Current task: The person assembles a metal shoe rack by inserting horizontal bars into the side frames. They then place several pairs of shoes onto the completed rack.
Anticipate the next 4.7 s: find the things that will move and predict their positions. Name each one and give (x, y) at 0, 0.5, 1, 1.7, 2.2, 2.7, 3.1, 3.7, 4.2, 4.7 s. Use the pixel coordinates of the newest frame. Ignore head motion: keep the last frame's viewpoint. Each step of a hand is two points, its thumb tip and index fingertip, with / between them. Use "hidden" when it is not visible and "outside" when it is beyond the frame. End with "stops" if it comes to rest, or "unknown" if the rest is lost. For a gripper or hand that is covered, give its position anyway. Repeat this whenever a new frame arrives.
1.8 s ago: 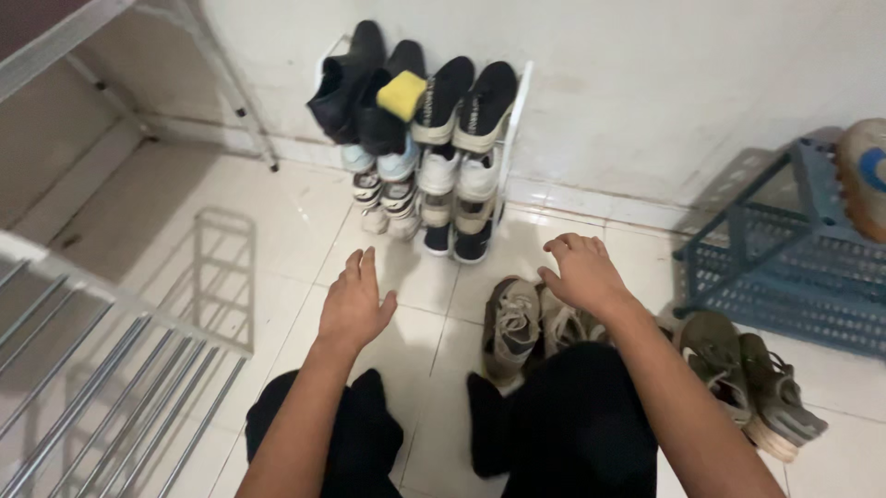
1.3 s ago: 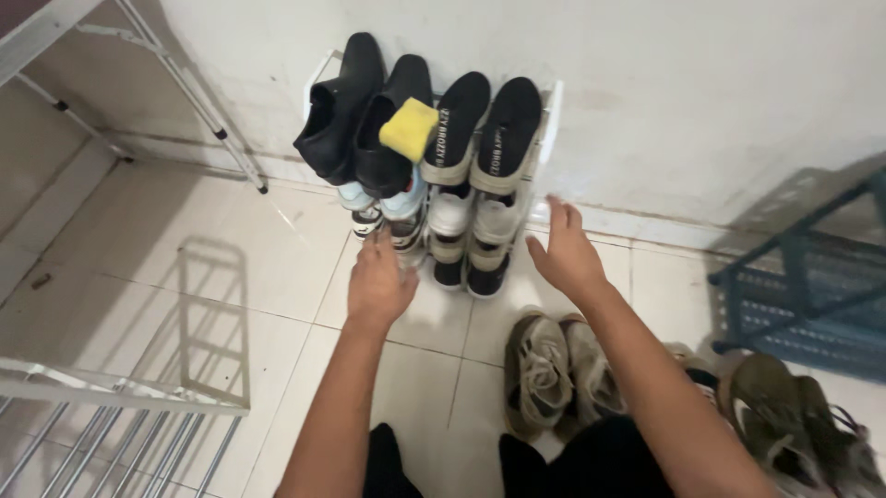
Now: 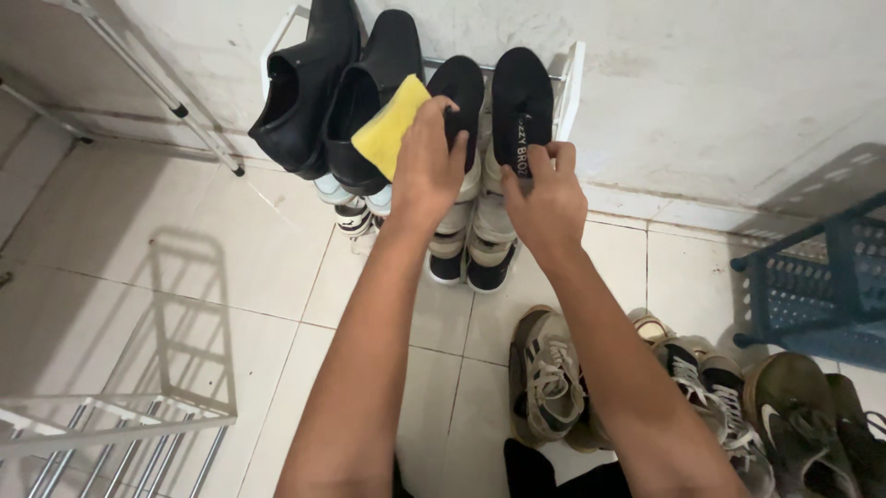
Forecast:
black slip-on shoe (left): (458, 113) (458, 191) (439, 315) (442, 360) (450, 348) (439, 374) (439, 374) (439, 374) (439, 374) hidden
black slip-on shoe (right): (521, 118) (535, 182) (510, 313) (487, 360) (491, 356) (478, 368) (478, 368) (478, 368) (478, 368) hidden
white sneaker (left): (453, 217) (453, 217) (453, 217) (453, 217) (453, 217) (453, 217) (453, 175) (444, 229) (429, 315) (427, 354)
white sneaker (right): (493, 217) (493, 217) (493, 217) (493, 217) (493, 217) (493, 217) (508, 178) (499, 234) (486, 315) (479, 352)
left hand: (464, 130)/(451, 101) (480, 218)/(468, 196) (435, 343)/(426, 338) (448, 395)/(444, 389) (446, 406)/(444, 389) (448, 313)/(424, 279) (461, 235)/(447, 180) (441, 274)/(431, 234) (423, 382)/(412, 351) (426, 414)/(413, 384)
right hand: (507, 170)/(527, 153) (531, 242)/(558, 221) (508, 381)/(537, 367) (475, 409)/(492, 399) (474, 416)/(499, 398) (493, 278)/(531, 239) (485, 231)/(517, 191) (474, 289)/(508, 255) (456, 394)/(489, 364) (458, 416)/(488, 383)

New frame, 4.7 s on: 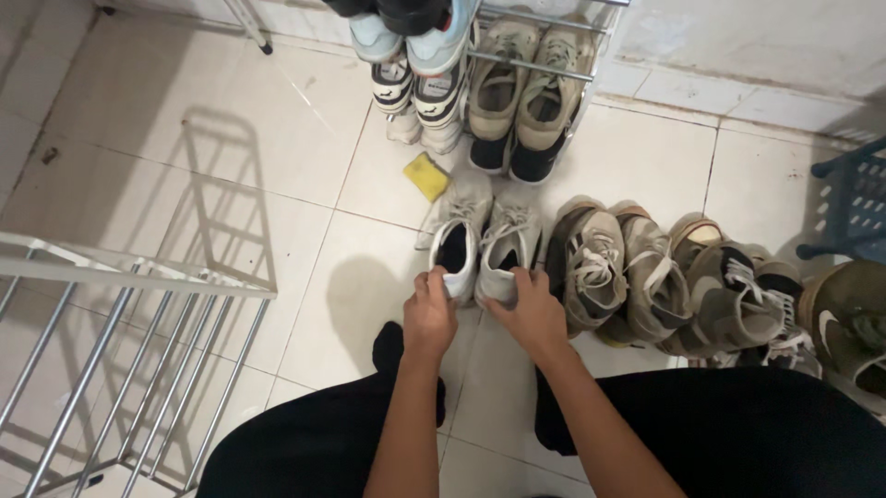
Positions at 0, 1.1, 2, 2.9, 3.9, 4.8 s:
white sneaker (left): (458, 232) (460, 232) (451, 258) stops
white sneaker (right): (508, 243) (509, 262) (503, 279) (503, 279) hidden hidden
beige lace-up sneaker (left): (500, 76) (500, 76) (491, 69) (455, 182) (457, 239) (463, 236)
beige lace-up sneaker (right): (551, 89) (551, 89) (539, 47) (523, 189) (516, 262) (515, 276)
left hand: (453, 300)/(441, 270) (461, 262)/(441, 242) (474, 138)/(474, 117) (447, 237)/(438, 215) (453, 291)/(450, 279) (389, 109)/(309, 55)
right hand: (486, 302)/(518, 271) (511, 239)/(533, 213) (520, 152)/(543, 137) (503, 247)/(518, 223) (504, 310)/(518, 282) (439, 112)/(467, 44)

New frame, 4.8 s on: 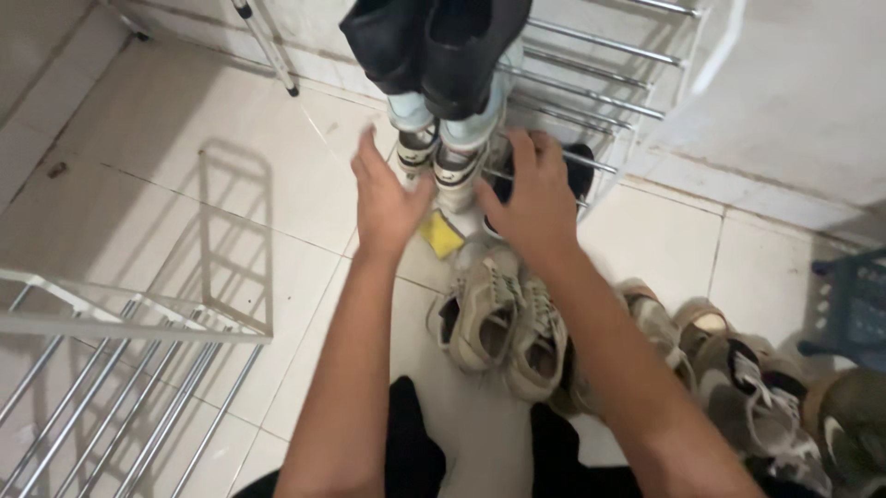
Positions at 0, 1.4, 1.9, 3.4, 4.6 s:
black leather dress shoe (left): (386, 41) (515, 201) (736, 281) (642, 180) (638, 209)
black leather dress shoe (right): (468, 53) (664, 244) (862, 356) (693, 198) (686, 220)
light blue sneaker (left): (408, 109) (408, 109) (408, 109) (408, 109) (438, 60)
light blue sneaker (right): (475, 122) (475, 122) (475, 122) (475, 122) (496, 75)
left hand: (431, 174)/(364, 122) (525, 333)/(442, 261) (715, 398)/(681, 314) (632, 252)/(625, 219) (415, 134)/(409, 82)
right hand: (479, 184)/(512, 128) (603, 375)/(668, 316) (793, 441)/(855, 399) (672, 267)/(699, 239) (463, 144)/(483, 109)

